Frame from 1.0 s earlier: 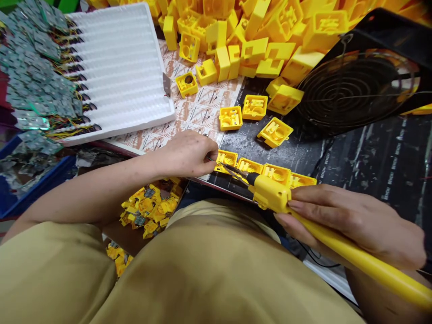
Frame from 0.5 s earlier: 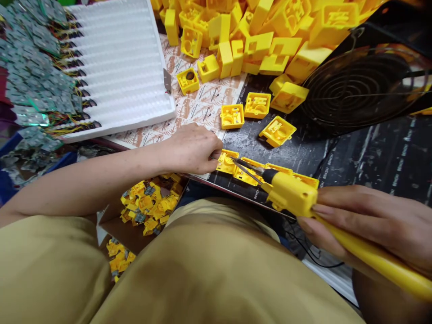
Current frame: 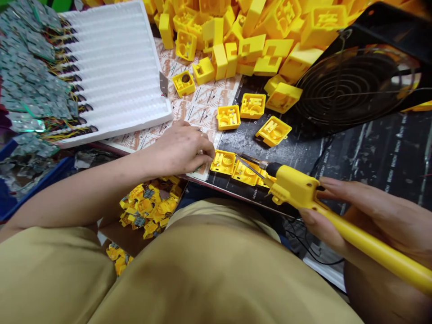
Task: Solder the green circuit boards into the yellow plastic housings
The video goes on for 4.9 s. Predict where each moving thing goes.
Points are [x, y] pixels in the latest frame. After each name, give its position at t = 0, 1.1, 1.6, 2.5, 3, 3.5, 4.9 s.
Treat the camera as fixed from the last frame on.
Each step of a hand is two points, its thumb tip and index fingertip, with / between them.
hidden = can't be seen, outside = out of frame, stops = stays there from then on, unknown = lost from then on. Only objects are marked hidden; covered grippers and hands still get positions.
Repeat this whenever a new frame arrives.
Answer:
yellow soldering gun: [300, 192] [298, 192] [286, 173] [268, 146] [284, 174] [305, 211] [317, 203]
yellow plastic housing: [247, 172] [247, 172] [247, 172] [237, 165] [243, 166] stops
left hand: [208, 158]/[208, 161] [212, 152]/[209, 156] [211, 148]/[213, 150] [221, 148]/[216, 152] [228, 154]/[224, 159] [229, 163]/[223, 166] [231, 155]/[225, 159]
right hand: [295, 211]/[324, 180] [284, 210]/[296, 210] unknown

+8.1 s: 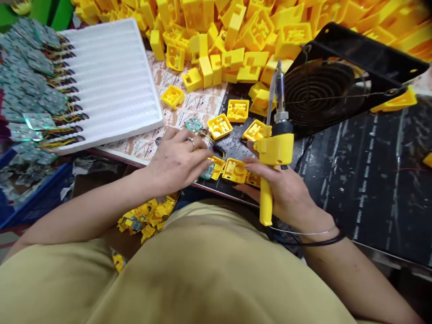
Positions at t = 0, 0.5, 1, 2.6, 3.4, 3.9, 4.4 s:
yellow soldering gun: [273, 153] [284, 180] [298, 215] hidden [303, 197] [296, 162] [295, 165]
green circuit board: [194, 125] [194, 125] [194, 125] [194, 125] [194, 125] [192, 113] [188, 94]
left hand: [212, 162]/[211, 158] [224, 165]/[221, 171] [224, 168]/[218, 173] [224, 161]/[220, 166] [224, 161]/[218, 166] [212, 125]/[212, 127] [190, 90]/[197, 72]

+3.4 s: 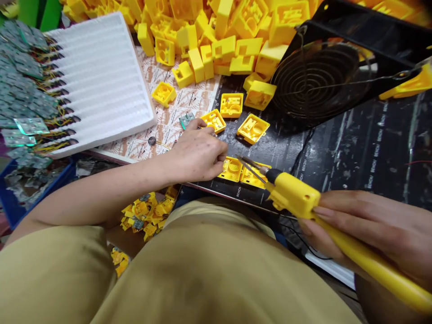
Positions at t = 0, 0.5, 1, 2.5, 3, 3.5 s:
yellow soldering gun: [298, 198] [293, 160] [293, 162] [306, 216] [315, 214] hidden
green circuit board: [187, 121] [182, 109] [174, 91] hidden hidden hidden
left hand: [218, 160]/[213, 165] [204, 122]/[204, 124] [173, 86]/[184, 66] [234, 164]/[227, 168] stops
right hand: [308, 221]/[314, 218] [258, 195]/[264, 178] [255, 186]/[257, 173] [312, 236]/[322, 238] [313, 232]/[325, 231] unknown

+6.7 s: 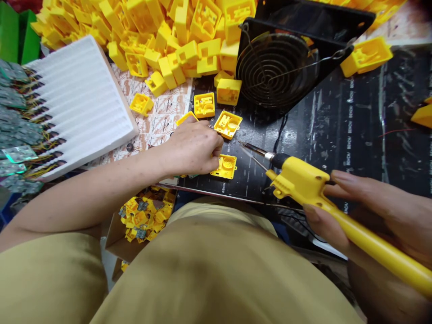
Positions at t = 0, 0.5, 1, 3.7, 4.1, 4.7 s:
yellow soldering gun: hidden hidden hidden [245, 148] [209, 142] [214, 150]
yellow plastic housing: [225, 167] [225, 167] [167, 195] hidden hidden hidden
yellow plastic housing: [186, 120] [186, 120] [186, 120] [216, 170] [205, 171] [210, 179]
yellow plastic housing: [227, 124] [227, 124] [227, 124] [239, 176] hidden hidden
green circuit board: hidden [194, 171] [145, 202] hidden hidden hidden
green circuit board: hidden hidden hidden [22, 101] [40, 64] [155, 166]
green circuit board: hidden hidden hidden hidden [95, 81] [186, 115]
left hand: [213, 156]/[210, 158] [204, 167]/[203, 143] [134, 212]/[141, 203] [25, 101]/[21, 88] [68, 77]/[68, 51] [155, 156]/[160, 153]

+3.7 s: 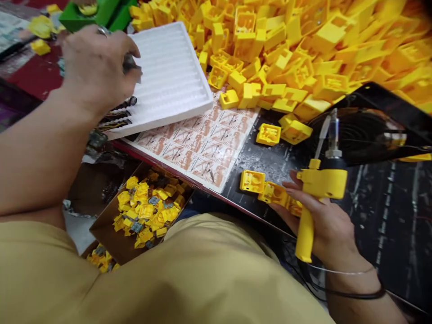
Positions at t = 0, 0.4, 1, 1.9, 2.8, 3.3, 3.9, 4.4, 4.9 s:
yellow soldering gun: [321, 184] [284, 166] [288, 175] [274, 175] [299, 210] [318, 238] [324, 239] [312, 232] [393, 224]
yellow plastic housing: [273, 193] [266, 190] [273, 199] hidden [285, 199] stops
yellow plastic housing: [295, 206] hidden hidden [318, 208] stops
green circuit board: [130, 63] [187, 46] [205, 165] hidden hidden hidden hidden hidden hidden
green circuit board: hidden [205, 76] [249, 132] stops
left hand: [137, 65]/[132, 52] [205, 66]/[209, 46] [212, 157]/[212, 156] [213, 146]/[213, 147] [238, 183]/[237, 185] [241, 186]/[237, 187] stops
right hand: [274, 200]/[282, 190] [251, 195]/[258, 177] [253, 204]/[262, 185] [252, 198]/[254, 185] unknown

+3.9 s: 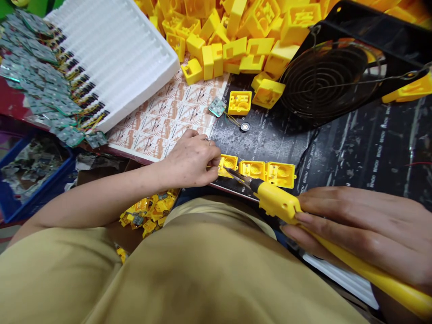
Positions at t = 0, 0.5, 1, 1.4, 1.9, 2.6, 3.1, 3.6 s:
yellow soldering gun: [282, 205] [271, 200] [344, 177] [269, 148] [285, 148] [272, 192] [284, 193] [344, 161]
yellow plastic housing: [280, 175] [280, 175] [280, 175] [273, 176] [265, 177] [280, 172] stops
left hand: [214, 166]/[210, 168] [213, 166]/[208, 168] [214, 165]/[208, 166] [215, 167]/[211, 166] [212, 157]/[214, 159] [212, 156]/[210, 160] [213, 156]/[210, 159] [214, 124]/[217, 128]
right hand: [285, 229]/[298, 228] [278, 217]/[290, 220] [300, 219]/[335, 174] [236, 187]/[243, 171] [241, 178]/[246, 166] [278, 208]/[276, 204] [289, 206]/[290, 208] [297, 195]/[301, 171]

